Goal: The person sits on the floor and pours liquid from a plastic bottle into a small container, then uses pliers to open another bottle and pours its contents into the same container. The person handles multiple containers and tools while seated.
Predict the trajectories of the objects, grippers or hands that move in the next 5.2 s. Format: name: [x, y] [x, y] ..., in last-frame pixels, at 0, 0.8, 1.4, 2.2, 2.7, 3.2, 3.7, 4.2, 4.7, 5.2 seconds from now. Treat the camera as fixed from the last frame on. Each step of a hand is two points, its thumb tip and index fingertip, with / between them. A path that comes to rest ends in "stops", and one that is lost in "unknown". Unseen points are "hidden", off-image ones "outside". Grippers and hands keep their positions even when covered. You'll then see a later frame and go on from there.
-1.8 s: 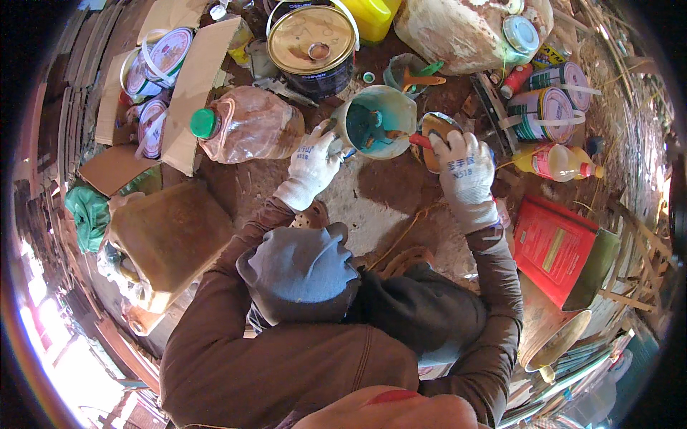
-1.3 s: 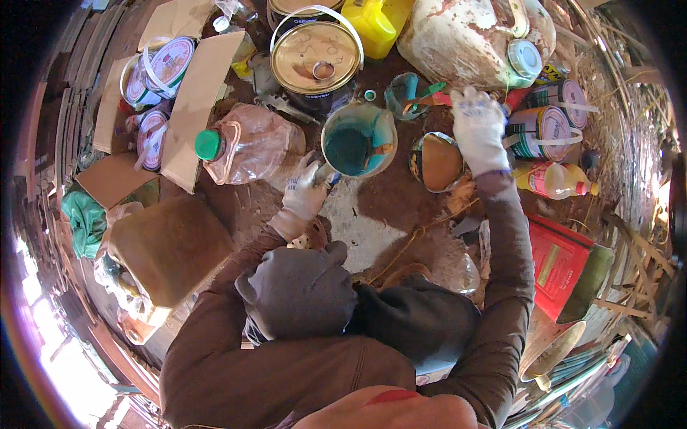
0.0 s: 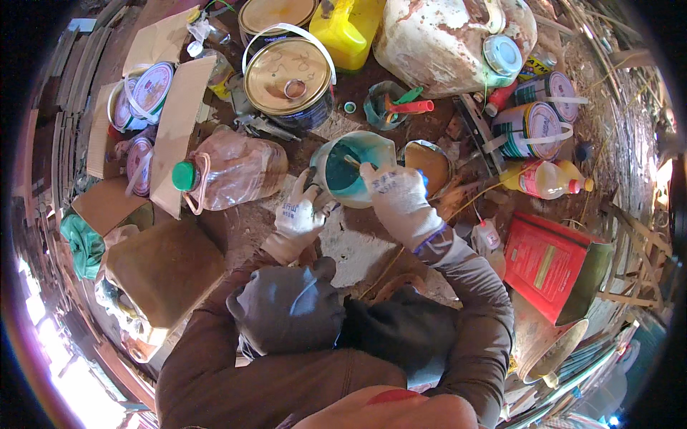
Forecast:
translucent plastic jug with teal stains: [354, 168] [335, 195] [338, 193] [338, 193] [338, 193] [338, 193] [338, 193] [338, 193] [342, 167] [353, 154]
red-handled brush: [408, 107] [408, 107] [408, 107] hidden hidden hidden [397, 92] [391, 89] stops
wide wooden-handled paintbrush: [356, 164] [364, 188] [379, 172] [406, 150] [431, 122] [407, 96] [400, 100] [392, 105] stops
left hand: [329, 208]/[322, 190] [306, 225]/[304, 203] [293, 211]/[286, 189] [422, 107]/[417, 97] [387, 103]/[383, 93] [382, 102]/[381, 92] [392, 94]/[397, 68] [316, 207]/[299, 166] [306, 192]/[295, 176] [343, 161]/[335, 142]
right hand: [375, 185]/[372, 170] [388, 196]/[388, 185] [425, 181]/[424, 168] [420, 163]/[426, 156] [449, 140]/[454, 132] [415, 103]/[418, 95] [408, 98]/[413, 93] [456, 152]/[467, 126] [474, 311]/[494, 278] [470, 315]/[489, 288]

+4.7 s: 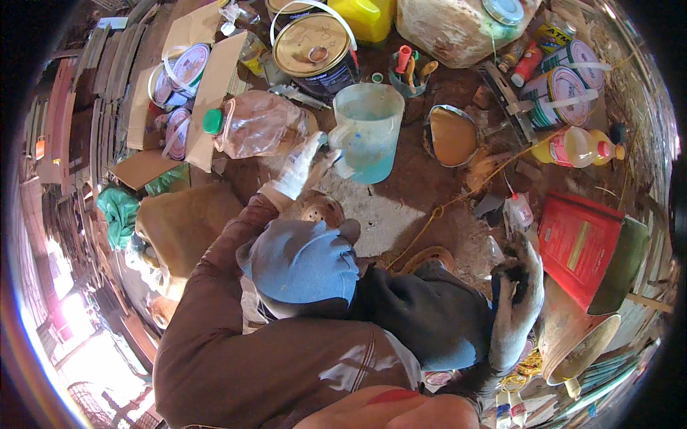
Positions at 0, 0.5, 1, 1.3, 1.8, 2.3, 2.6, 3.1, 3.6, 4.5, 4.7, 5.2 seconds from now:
translucent plastic jug with teal stains: [367, 133] [377, 119] [375, 106] [365, 98] [358, 90] [362, 90] [369, 97] [362, 108] [366, 83] [382, 70] [381, 78] [371, 144]
left hand: [332, 157]/[321, 141] [366, 125]/[358, 107] [371, 87]/[359, 56] [364, 70]/[354, 42] [360, 60]/[349, 30] [363, 60]/[354, 34] [355, 81]/[348, 64] [348, 114]/[334, 77] [399, 56]/[385, 25] [425, 32]/[408, 29] [412, 41]/[398, 34] [325, 166]/[334, 145]
right hand: [497, 278]/[519, 239] [492, 281]/[514, 248] [497, 281]/[524, 249] [497, 283]/[522, 251] [500, 285]/[524, 254] [500, 287]/[524, 257] [502, 285]/[525, 254] [500, 280]/[518, 249] [497, 283]/[512, 253] [497, 279]/[513, 250] [497, 279]/[511, 250] [496, 273]/[501, 249]

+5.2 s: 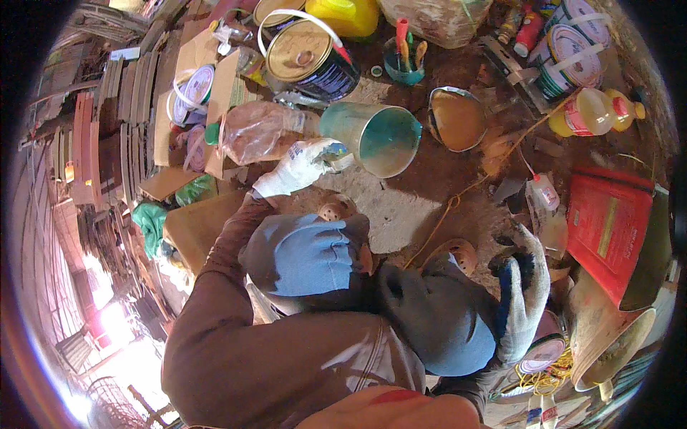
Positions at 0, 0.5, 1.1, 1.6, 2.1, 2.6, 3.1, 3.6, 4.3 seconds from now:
translucent plastic jug with teal stains: [372, 137] [381, 140] [353, 94] [334, 58] [337, 67] [323, 85] [276, 96] [486, 247] outside
left hand: [329, 163]/[336, 143] [328, 170]/[338, 150] [362, 60]/[342, 38] [362, 17]/[365, 3] [368, 23]/[356, 10] [304, 45]/[316, 56] [261, 95]/[277, 115] [410, 321]/[408, 286] outside
right hand: [505, 263]/[512, 234] [505, 261]/[516, 232] [497, 264]/[510, 230] [488, 249]/[505, 222] [433, 272]/[458, 240] [402, 215]/[411, 211] [430, 334]/[443, 323] outside outside

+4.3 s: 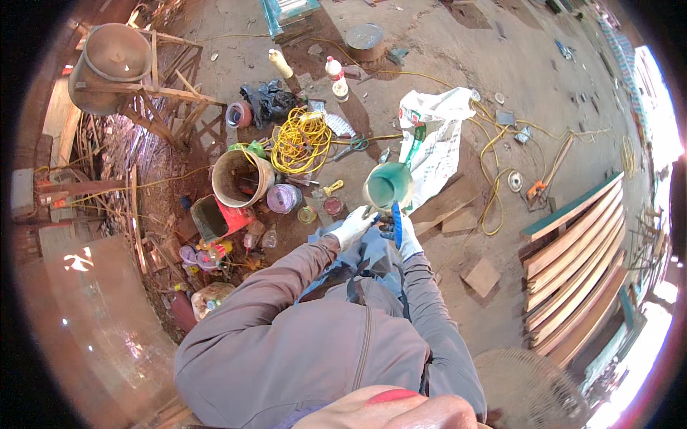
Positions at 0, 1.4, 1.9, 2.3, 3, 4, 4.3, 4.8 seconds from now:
translucent plastic jug with teal stains: [388, 187] [407, 78] [407, 71] [408, 72] [385, 65] stops
blue-labelled bottle of white liquid: [340, 90] [340, 90] [330, 111] [351, 89] [382, 69] [378, 72] stops
left hand: [370, 213]/[367, 207] [319, 120]/[308, 120] [335, 114]/[334, 114] [353, 95]/[351, 89] [387, 76]/[379, 63] [388, 66]/[377, 59] [384, 71]/[378, 62] [380, 75]/[382, 64]
right hand: [390, 200]/[378, 211] [412, 84]/[411, 91] [416, 78]/[416, 87] [418, 79]/[418, 89] [380, 57]/[389, 57] [377, 52]/[387, 53] [374, 57]/[383, 60] [379, 57]/[386, 59]

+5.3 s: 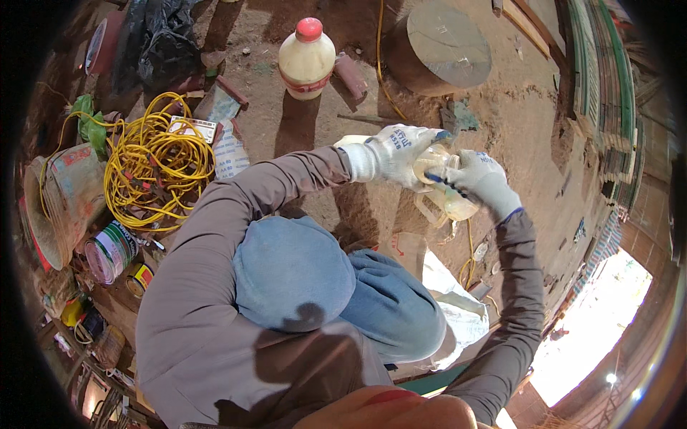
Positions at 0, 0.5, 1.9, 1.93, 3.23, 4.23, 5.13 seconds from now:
blue-labelled bottle of white liquid: [397, 161] [391, 170] [438, 193] [439, 188] [353, 175] [414, 163] [399, 168]
left hand: [431, 191]/[443, 140] [429, 202]/[439, 163] [426, 189]/[472, 190] [437, 170]/[480, 173] [390, 133]/[387, 143] [480, 142]/[473, 112] [426, 196]/[430, 149]
right hand: [436, 174]/[457, 174] [445, 204]/[453, 196] [426, 261]/[430, 256] [424, 248]/[428, 243] [356, 192]/[382, 185] [379, 212]/[409, 182] [429, 166]/[447, 166]

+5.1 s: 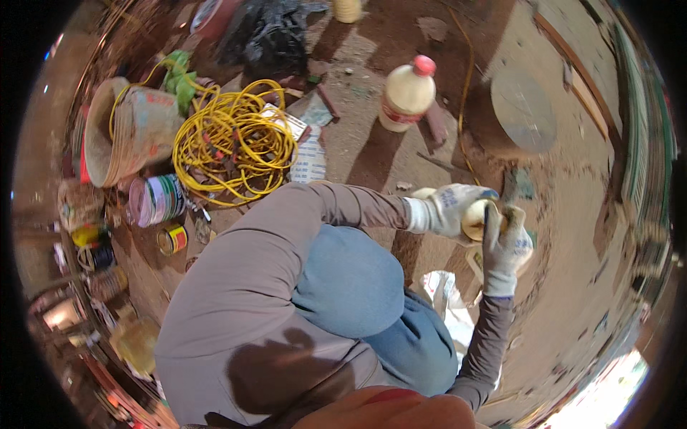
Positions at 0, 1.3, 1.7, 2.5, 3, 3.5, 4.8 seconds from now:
blue-labelled bottle of white liquid: [459, 212] [468, 221] [482, 217] [443, 160] [443, 160] [439, 161] [461, 155]
red-and-black-handled pliers: [221, 160] [221, 160] [221, 160] [218, 158] [395, 174] [449, 240] [542, 145]
left hand: [479, 242]/[492, 199] [491, 263]/[517, 229] [452, 239]/[466, 203] [238, 159]/[199, 156] [367, 209]/[384, 193] [447, 183]/[412, 156] [454, 176]/[455, 139]
right hand: [490, 212]/[504, 216] [521, 260]/[526, 248] [525, 214]/[524, 204] [488, 173]/[501, 161] [371, 205]/[359, 179] [431, 247]/[439, 240] [523, 168]/[542, 157]

